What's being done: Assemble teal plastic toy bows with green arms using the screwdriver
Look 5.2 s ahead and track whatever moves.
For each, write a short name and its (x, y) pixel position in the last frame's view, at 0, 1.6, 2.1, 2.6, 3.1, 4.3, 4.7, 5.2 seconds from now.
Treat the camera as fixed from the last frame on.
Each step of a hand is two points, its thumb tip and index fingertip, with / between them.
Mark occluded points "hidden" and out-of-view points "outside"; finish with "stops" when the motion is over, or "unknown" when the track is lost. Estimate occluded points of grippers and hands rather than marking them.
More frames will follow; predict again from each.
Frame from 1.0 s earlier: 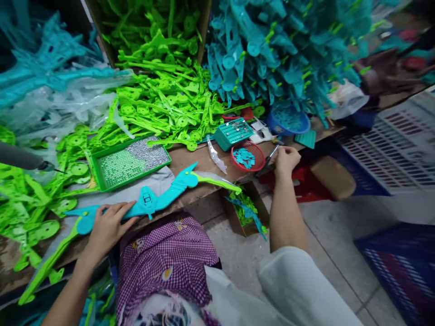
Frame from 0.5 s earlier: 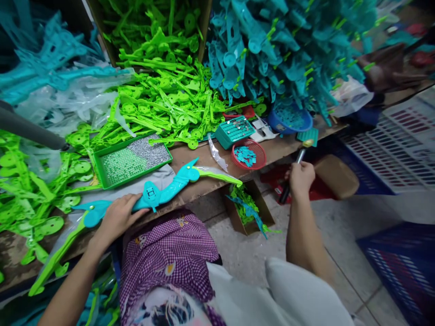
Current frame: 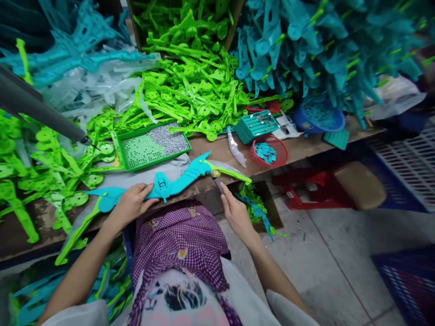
teal toy bow with green arms: (162, 186) (164, 189) (164, 186) (156, 171) hidden (172, 190) (165, 195) (166, 199)
small hammer with black handle: (222, 190) (231, 191) (247, 191) (266, 192) (262, 196) (153, 207) (148, 208) (145, 210)
left hand: (157, 200)/(156, 184) (158, 203)/(158, 189) (159, 201)/(157, 188) (148, 181)/(143, 174) unknown
right hand: (223, 197)/(220, 184) (231, 193)/(229, 181) (248, 194)/(245, 184) (266, 189)/(264, 177) (264, 194)/(259, 184) (156, 212)/(145, 201) (153, 214)/(144, 200) (146, 216)/(138, 201)

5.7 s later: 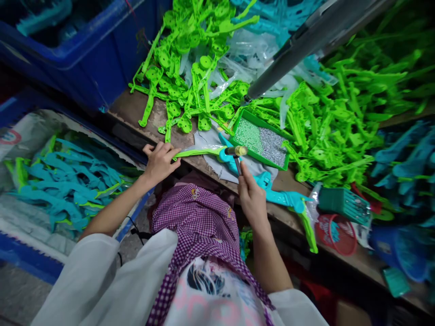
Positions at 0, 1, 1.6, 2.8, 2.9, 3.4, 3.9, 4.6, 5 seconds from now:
teal toy bow with green arms: (264, 184) (267, 187) (268, 190) (271, 189) (270, 193) (293, 184) (274, 193) (272, 193) (286, 188)
small hammer with black handle: (241, 173) (239, 178) (229, 173) (209, 173) (211, 174) (288, 196) (220, 181) (232, 184) (283, 173)
left hand: (178, 157)/(181, 151) (183, 169)/(186, 162) (187, 155)/(188, 146) (188, 160)/(193, 151) (188, 160)/(193, 152) (213, 141)/(210, 133) (187, 168)/(191, 158) (191, 165)/(185, 159) (202, 154)/(198, 144)
right hand: (240, 179)/(241, 164) (238, 184)/(239, 170) (228, 181)/(227, 166) (216, 181)/(212, 164) (215, 181)/(211, 165) (289, 200)/(293, 181) (224, 190)/(223, 173) (234, 190)/(234, 172) (286, 179)/(283, 172)

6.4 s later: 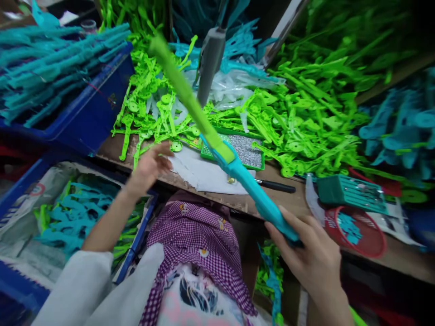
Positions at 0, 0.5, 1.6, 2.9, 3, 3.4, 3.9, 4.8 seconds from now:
teal toy bow with green arms: (275, 217) outside (220, 204) (213, 197) (214, 197) (214, 199) (214, 194) (213, 208)
small hammer with black handle: (260, 183) (260, 183) (260, 183) (309, 246) (298, 229) (296, 228) (361, 255) (294, 210)
left hand: (167, 166)/(178, 151) (308, 249)/(315, 200) (201, 220)/(205, 206) (194, 201)/(204, 196) (194, 200)/(205, 196) (193, 202)/(205, 198) (195, 204)/(203, 194) (187, 204)/(199, 202)

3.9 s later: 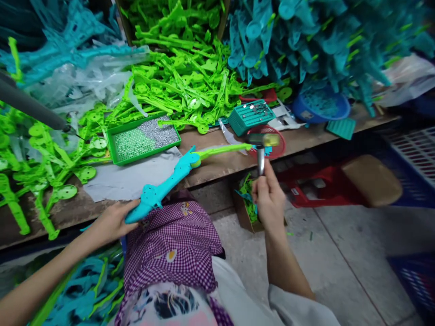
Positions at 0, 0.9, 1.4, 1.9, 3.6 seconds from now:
teal toy bow with green arms: (152, 197) (144, 217) (138, 215) (130, 239) (135, 249)
small hammer with black handle: (260, 169) (220, 162) stops
left hand: (135, 221)/(143, 204) (122, 231)/(134, 219) (81, 236)/(61, 222) (70, 271)/(64, 257) (65, 281)/(76, 267)
right hand: (256, 182)/(261, 164) (209, 179)/(214, 169) unknown

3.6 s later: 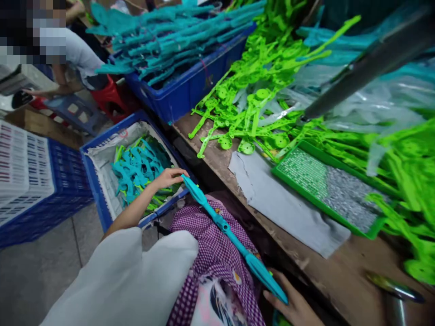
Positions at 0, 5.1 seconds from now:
teal toy bow with green arms: (221, 223) (138, 172)
left hand: (185, 179)/(187, 177) (149, 181)/(146, 181)

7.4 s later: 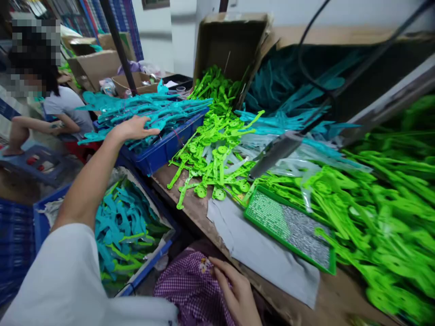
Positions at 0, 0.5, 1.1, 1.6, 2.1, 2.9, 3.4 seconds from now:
teal bow half shell: hidden (148, 120) (184, 60) (185, 159) (193, 207) (370, 307) (324, 235)
left hand: (159, 129)/(151, 121) (153, 120)/(142, 121) (151, 111)/(148, 103) (158, 208)/(155, 207) (167, 250)/(170, 252) (314, 273)/(344, 263) (279, 246)/(280, 241)
right hand: (215, 270)/(207, 261) (232, 274)/(222, 265) (229, 271)/(219, 260) (207, 200)/(210, 179) (203, 222)/(196, 214) (349, 310)/(347, 300) (324, 256)/(314, 242)

